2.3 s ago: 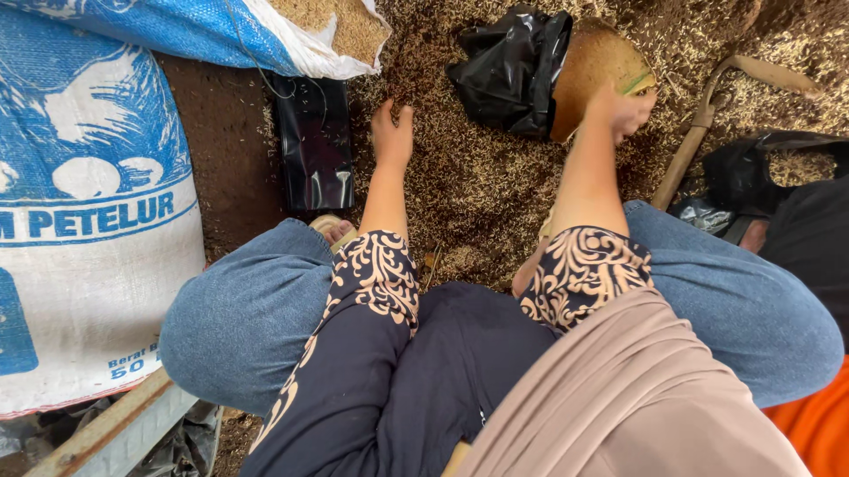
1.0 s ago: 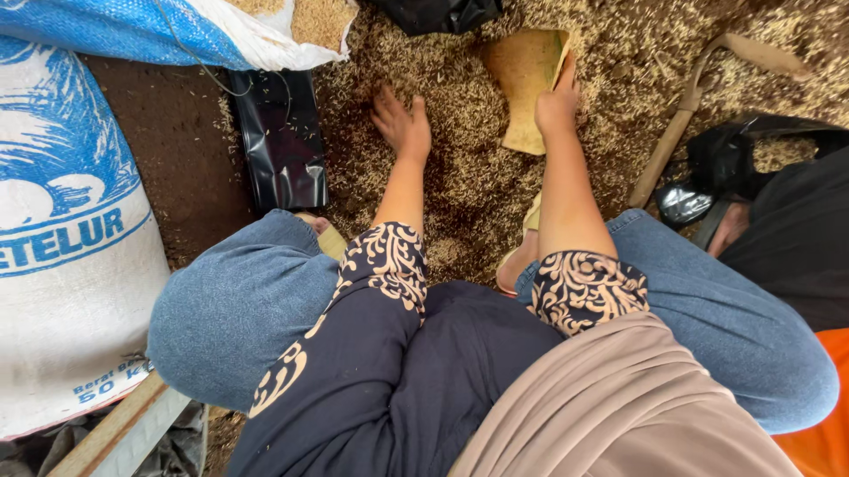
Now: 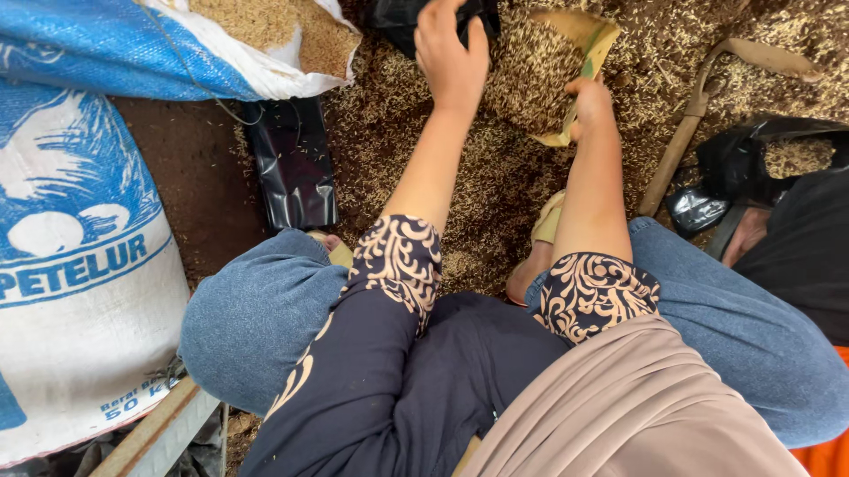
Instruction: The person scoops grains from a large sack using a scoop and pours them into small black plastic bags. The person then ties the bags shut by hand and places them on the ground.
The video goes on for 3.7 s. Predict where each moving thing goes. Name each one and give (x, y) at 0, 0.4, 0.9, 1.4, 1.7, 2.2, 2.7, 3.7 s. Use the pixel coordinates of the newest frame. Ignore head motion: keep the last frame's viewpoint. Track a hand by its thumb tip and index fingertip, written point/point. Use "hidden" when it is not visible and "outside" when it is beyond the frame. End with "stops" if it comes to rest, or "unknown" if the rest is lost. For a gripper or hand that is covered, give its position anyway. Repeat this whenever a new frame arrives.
black plastic planting bag: (427, 21) (438, 19) (424, 14) (414, 22) (414, 20) (405, 25) (392, 69) (412, 86)
yellow plastic scoop: (573, 69) (551, 72) (610, 46) (527, 45) (520, 48) (495, 40) (469, 88) (511, 161)
left hand: (477, 26)/(466, 8) (442, 101)/(435, 92) (475, 14)/outside (456, 59)/(453, 62) (456, 60)/(424, 48) (422, 58)/(425, 64) (381, 90)/(382, 84) (458, 165)/(422, 162)
right hand: (564, 93)/(587, 74) (560, 91)/(585, 58) (613, 44)/(613, 39) (552, 13)/outside (530, 8)/outside (479, 8)/outside (505, 44)/(521, 52) (516, 174)/(538, 139)

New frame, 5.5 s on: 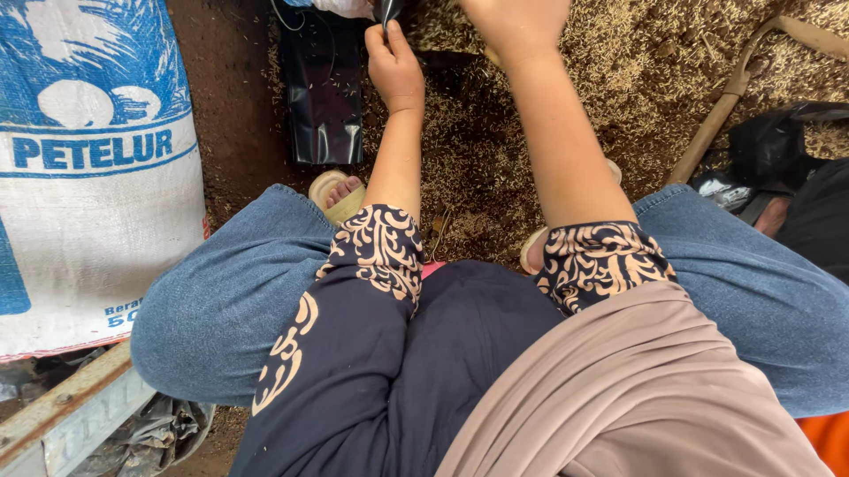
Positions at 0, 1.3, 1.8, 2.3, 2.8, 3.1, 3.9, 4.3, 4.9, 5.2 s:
black plastic planting bag: (405, 20) (486, 30) (501, 31) (487, 41) stops
yellow plastic scoop: (491, 42) (641, 46) (641, 46) (641, 46) (641, 46) (641, 46) (662, 12) (675, 25) outside outside
left hand: (393, 25)/(398, 36) (427, 43)/(421, 58) (444, 31)/(439, 38) (429, 153)/(417, 159) (475, 141)/(475, 141) (421, 54)/(414, 42) outside outside outside outside
right hand: outside outside outside (564, 133)/(566, 136) (493, 138)/(495, 131) (564, 19)/(560, 13) (661, 26)/(725, 15) (693, 52)/(740, 48) outside outside

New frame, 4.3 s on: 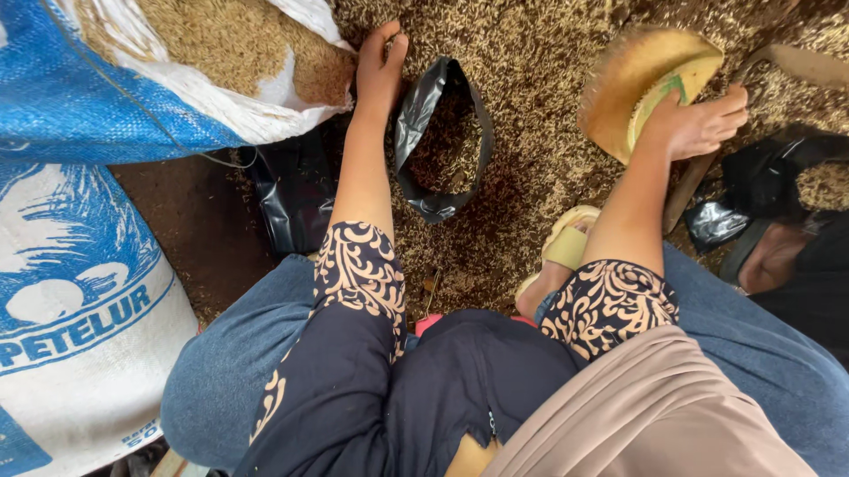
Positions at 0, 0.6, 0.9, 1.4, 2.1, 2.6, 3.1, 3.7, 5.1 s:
black plastic planting bag: (443, 139) (443, 139) (443, 139) (442, 138) (440, 145) (433, 126) (451, 123) (452, 115) (478, 123)
yellow plastic scoop: (645, 90) (553, 41) (533, 46) (564, 72) (454, 141) (579, 76) stops
left hand: (402, 43)/(393, 22) (448, 6)/outside outside (422, 154)/(408, 89) (398, 100)/(395, 108) (398, 137)/(383, 142) (385, 113)/(385, 133) (428, 151)/(425, 144) (486, 171)/(479, 158)
right hand: (673, 97)/(722, 94) (575, 56)/(623, 15) (539, 46)/(586, 18) (588, 11)/outside (440, 137)/(532, 74) (483, 107)/(537, 90) (505, 111)/(519, 102) (458, 94)/(468, 89) (475, 149)/(471, 140)

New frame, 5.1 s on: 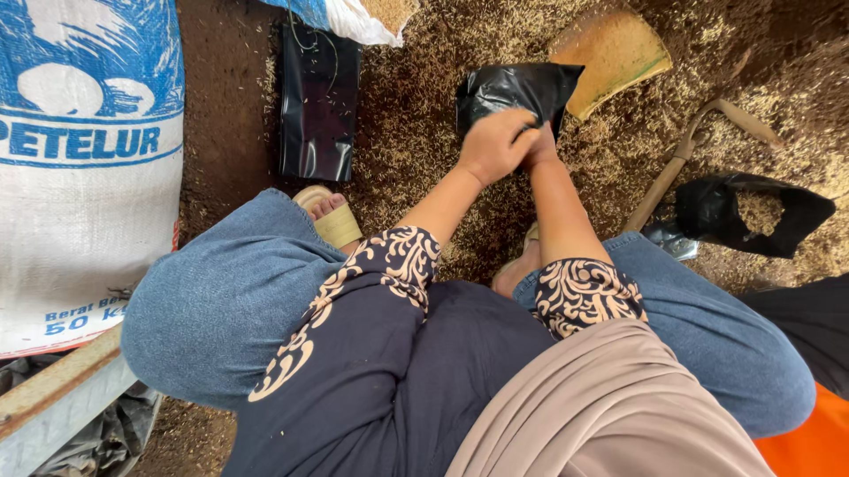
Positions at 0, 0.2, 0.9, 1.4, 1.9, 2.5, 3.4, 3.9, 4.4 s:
black plastic planting bag: (515, 95) (517, 112) (511, 99) (521, 111) (487, 93) (492, 96) (496, 121) (488, 119) (487, 130)
left hand: (526, 127)/(521, 115) (458, 76)/(465, 85) (472, 84)/(458, 93) (526, 73)/(514, 37) (465, 138)/(440, 141) (480, 47)/(479, 36) (485, 107)/(478, 94) (475, 37)/(467, 49) (483, 51)/(471, 64)
right hand: (501, 122)/(498, 114) (499, 110)/(492, 99) (479, 101)/(472, 96) (547, 105)/(566, 100) (525, 56)/(535, 34) (465, 92)/(477, 58) (472, 122)/(482, 125) (533, 17)/(528, 27) (504, 70)/(501, 70)

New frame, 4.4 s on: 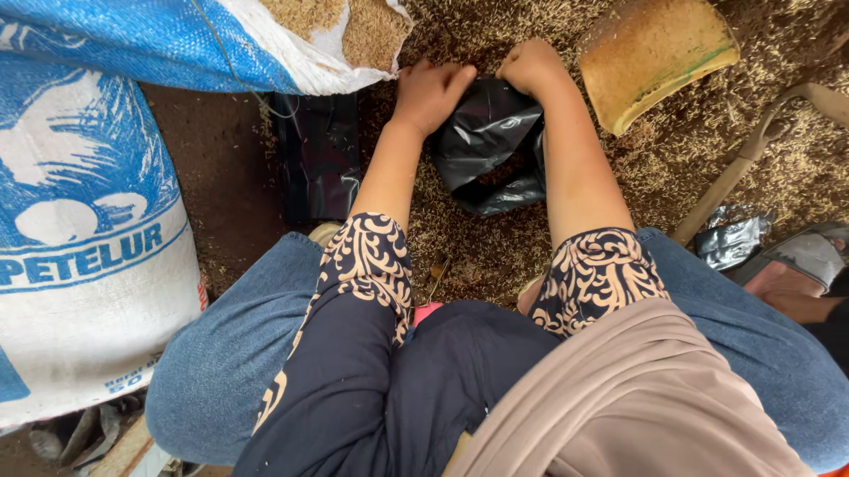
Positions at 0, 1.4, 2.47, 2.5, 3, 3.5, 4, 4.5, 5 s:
black plastic planting bag: (491, 146) (493, 121) (490, 115) (491, 120) (515, 95) (526, 93) (516, 102) (519, 104) (505, 121)
left hand: (469, 71)/(463, 81) (442, 101)/(428, 109) (430, 105)/(421, 118) (432, 109)/(421, 119) (522, 133)/(514, 135) (491, 115)/(490, 117) (442, 102)/(450, 97) (463, 108)/(444, 105) (473, 86)/(460, 79)
right hand: (504, 73)/(502, 72) (547, 90)/(553, 95) (549, 84)/(557, 82) (547, 80)/(557, 79) (504, 122)/(502, 115) (514, 101)/(515, 82) (488, 81)/(488, 83) (490, 88)/(493, 86) (549, 124)/(560, 127)

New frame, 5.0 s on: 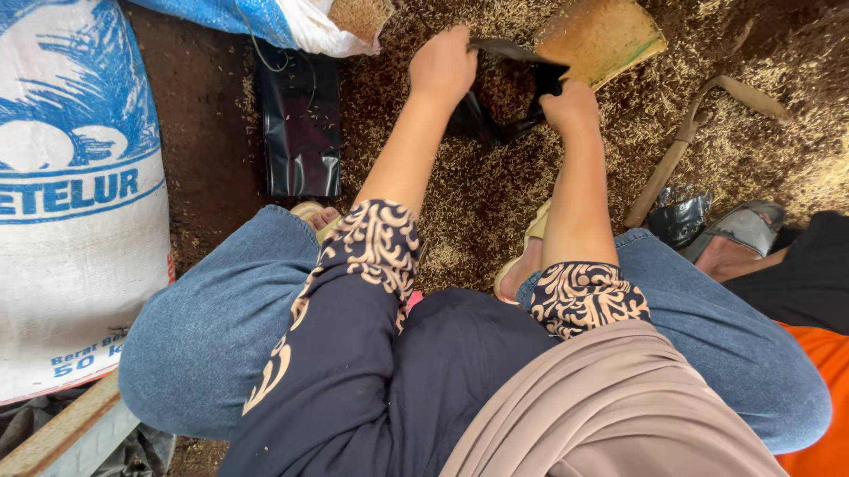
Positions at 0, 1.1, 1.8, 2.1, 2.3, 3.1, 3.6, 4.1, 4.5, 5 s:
black plastic planting bag: (504, 90) (525, 64) (525, 64) (525, 64) (525, 64) (491, 71) (490, 59) (496, 49) (458, 68) (487, 66)
yellow plastic scoop: (604, 40) (616, 43) (631, 4) (601, 6) (604, 11) (608, 40) (570, 2) (651, 75) stops
left hand: (476, 50)/(464, 44) outside outside outside outside (482, 45)/outside (466, 68)/(432, 13) (461, 71)/(448, 75) (410, 64)/(403, 77) (437, 66)/(435, 79)
right hand: (544, 96)/(553, 101) (644, 39)/(683, 55) (664, 3)/outside outside (624, 3)/outside (629, 23)/outside (593, 22)/outside (548, 58)/(557, 71) (526, 68)/(524, 78) (548, 64)/(554, 72)

